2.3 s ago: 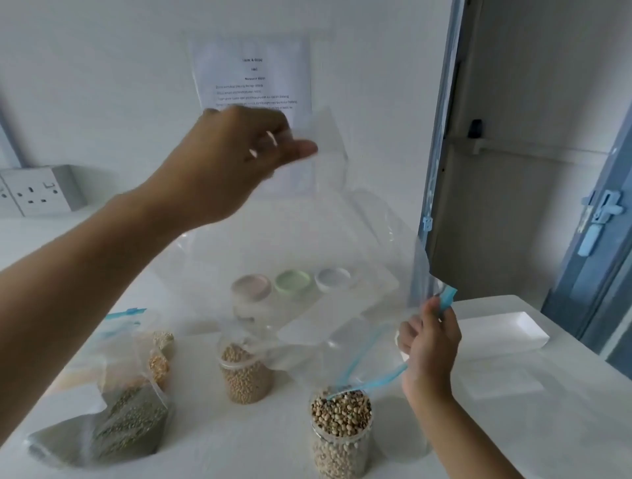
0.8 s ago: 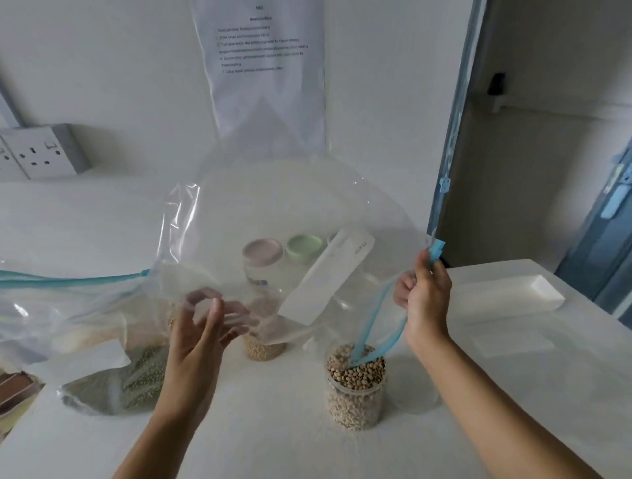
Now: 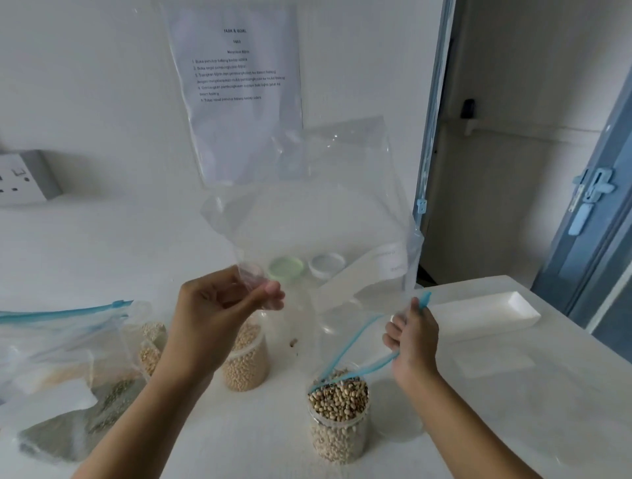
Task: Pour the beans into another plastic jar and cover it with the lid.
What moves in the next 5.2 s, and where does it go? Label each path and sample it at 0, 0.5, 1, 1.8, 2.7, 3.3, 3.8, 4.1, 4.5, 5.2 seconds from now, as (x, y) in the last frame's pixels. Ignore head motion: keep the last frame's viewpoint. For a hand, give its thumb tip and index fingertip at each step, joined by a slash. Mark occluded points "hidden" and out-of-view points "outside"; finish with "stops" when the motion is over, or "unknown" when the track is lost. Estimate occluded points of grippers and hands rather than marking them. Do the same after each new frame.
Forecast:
clear zip bag with white label: (321, 252) (324, 248) (314, 258) (350, 250) (313, 300) (242, 310) (208, 328) (208, 331) (247, 340) (239, 337)
left hand: (272, 288)/(271, 288) (277, 278)/(270, 284) (258, 296)/(271, 291) (313, 330)/(311, 325) (273, 342)/(278, 340) (201, 367)/(188, 407) (155, 251)/(164, 241) (164, 198)/(178, 210) (170, 168)/(181, 193) (112, 210)/(141, 230)
right hand: (413, 299)/(410, 315) (417, 299)/(413, 315) (408, 304)/(402, 318) (408, 311)/(401, 319) (399, 293)/(395, 312) (282, 244)/(284, 273) (170, 264)/(191, 286) (183, 211)/(184, 217) (183, 176)/(187, 183) (312, 239)/(318, 232)

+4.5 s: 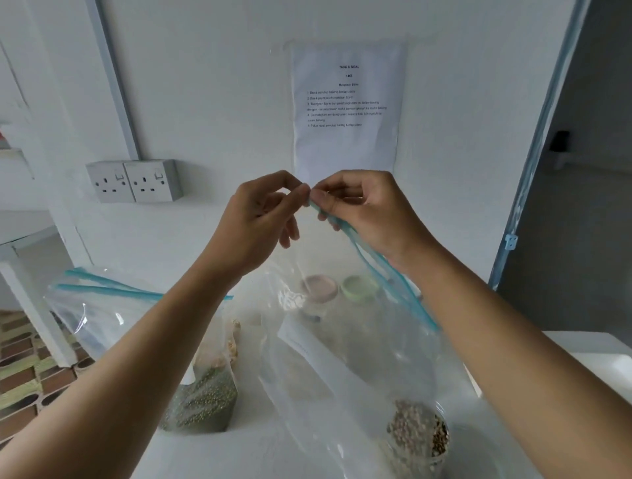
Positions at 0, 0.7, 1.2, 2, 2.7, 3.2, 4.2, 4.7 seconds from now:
clear zip bag with white label: (351, 351) (344, 345) (428, 364) (582, 404) outside outside outside outside
left hand: (304, 185)/(306, 207) (255, 217)/(263, 236) (366, 281)/(369, 278) (521, 321)/(511, 307) (570, 414)/(528, 399) outside/(556, 437) outside/(597, 448) (539, 384)/(534, 390)
right hand: (314, 194)/(313, 200) (415, 263)/(422, 257) (503, 281)/(477, 272) outside/(614, 324) outside outside outside outside

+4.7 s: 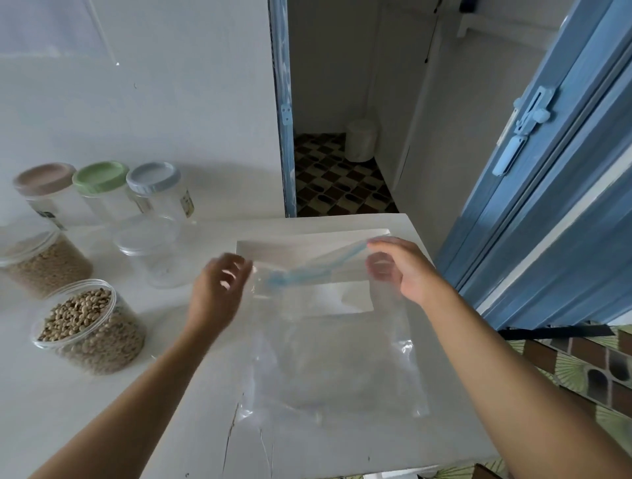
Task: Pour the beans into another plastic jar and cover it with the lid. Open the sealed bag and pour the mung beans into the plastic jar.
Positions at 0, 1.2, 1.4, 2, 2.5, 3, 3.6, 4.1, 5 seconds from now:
long white cardboard tray: (314, 252) (320, 228) (326, 238) (321, 254) stops
clear round plastic lid: (170, 334) (170, 334) (170, 334) (170, 334) (170, 334) (170, 334) (170, 334) (157, 321) (129, 293)
left hand: (251, 264)/(247, 270) (233, 236)/(232, 247) (240, 245)/(242, 255) (246, 243)/(243, 256) (306, 298)/(306, 292) (328, 358)/(321, 312) (302, 328)/(303, 305) (220, 298)/(227, 298) (61, 349)/(74, 284)
right hand: (368, 246)/(366, 246) (354, 247)/(360, 230) (362, 240)/(369, 230) (367, 249)/(383, 229) (348, 261)/(353, 252) (327, 349)/(329, 298) (336, 321)/(334, 297) (269, 293)/(268, 297) (103, 320)/(119, 275)

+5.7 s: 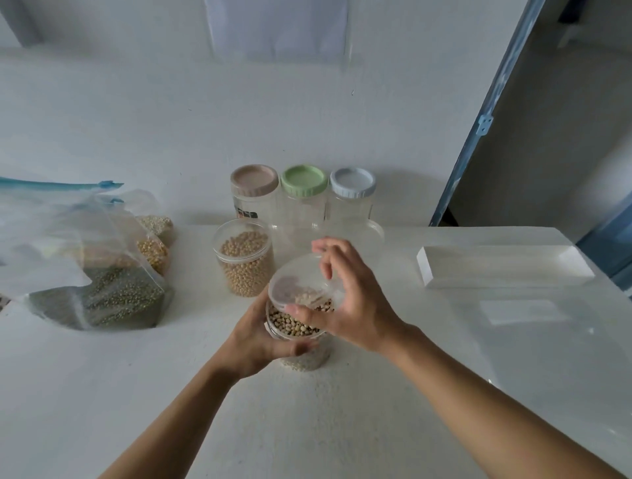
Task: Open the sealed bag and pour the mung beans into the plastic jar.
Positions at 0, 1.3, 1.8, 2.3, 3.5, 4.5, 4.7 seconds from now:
clear round plastic lid: (306, 284) (297, 304) stops
left hand: (308, 344)/(298, 282) (312, 339)/(297, 287) (308, 347)/(296, 289) (309, 342)/(294, 291) (316, 344)/(308, 301) (317, 341)/(296, 289) (309, 346)/(295, 288)
right hand: (290, 305)/(321, 271) (260, 326)/(300, 284) (264, 330)/(291, 285) (275, 342)/(258, 301) (256, 321)/(309, 293) (301, 342)/(262, 290) (273, 331)/(292, 282)

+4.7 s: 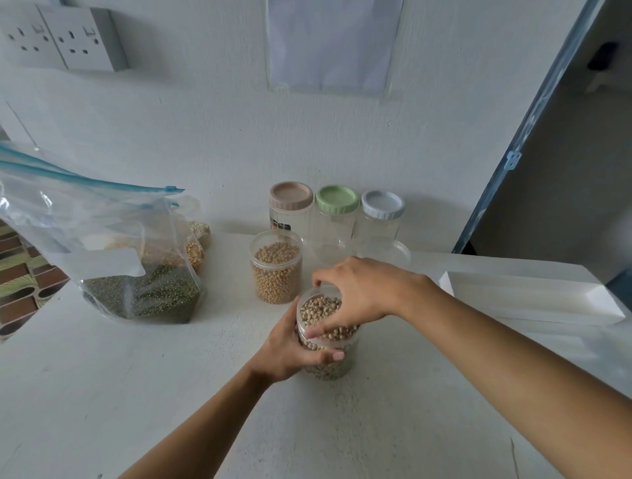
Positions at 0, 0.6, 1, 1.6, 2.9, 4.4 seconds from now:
clear jar of black-eyed beans: (328, 336) (328, 336) (327, 336) (326, 335) (328, 333) (329, 321)
left hand: (333, 355)/(322, 299) (332, 353)/(324, 295) (337, 350)/(325, 300) (338, 348)/(325, 301) (341, 345)/(323, 299) (317, 336)/(303, 295)
right hand: (305, 334)/(322, 291) (315, 305)/(348, 295) (313, 345)/(295, 296) (308, 346)/(293, 294) (308, 335)/(296, 295) (330, 339)/(348, 305)

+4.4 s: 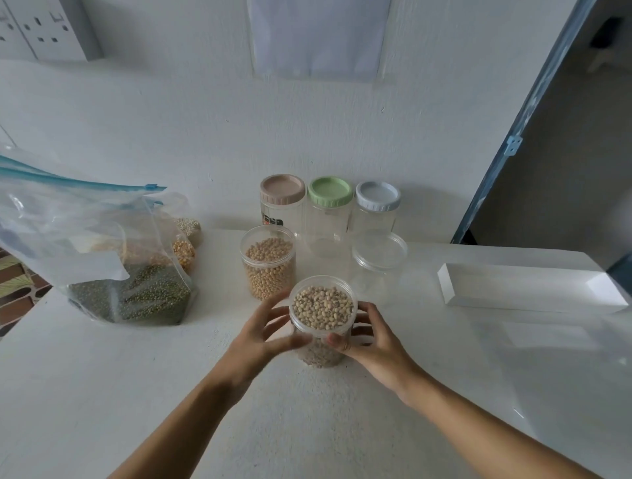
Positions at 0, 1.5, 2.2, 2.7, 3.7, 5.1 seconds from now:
clear jar of black-eyed beans: (322, 322) (322, 263) stops
clear round plastic lid: (323, 304) (322, 250) stops
empty clear plastic jar: (376, 267) (379, 266) (334, 330) (291, 338) (289, 342) (303, 333)
clear round plastic lid: (379, 249) (380, 250) (331, 308) (289, 320) (286, 322) (353, 271)
left hand: (310, 337)/(296, 293) (297, 278)/(311, 281) (320, 353)/(312, 292) (305, 365)/(293, 302) (300, 358)/(297, 297) (305, 360)/(298, 295)
right hand: (324, 340)/(343, 302) (374, 251)/(378, 242) (314, 341)/(319, 300) (265, 343)/(276, 290) (275, 346)/(259, 304) (362, 246)/(344, 230)

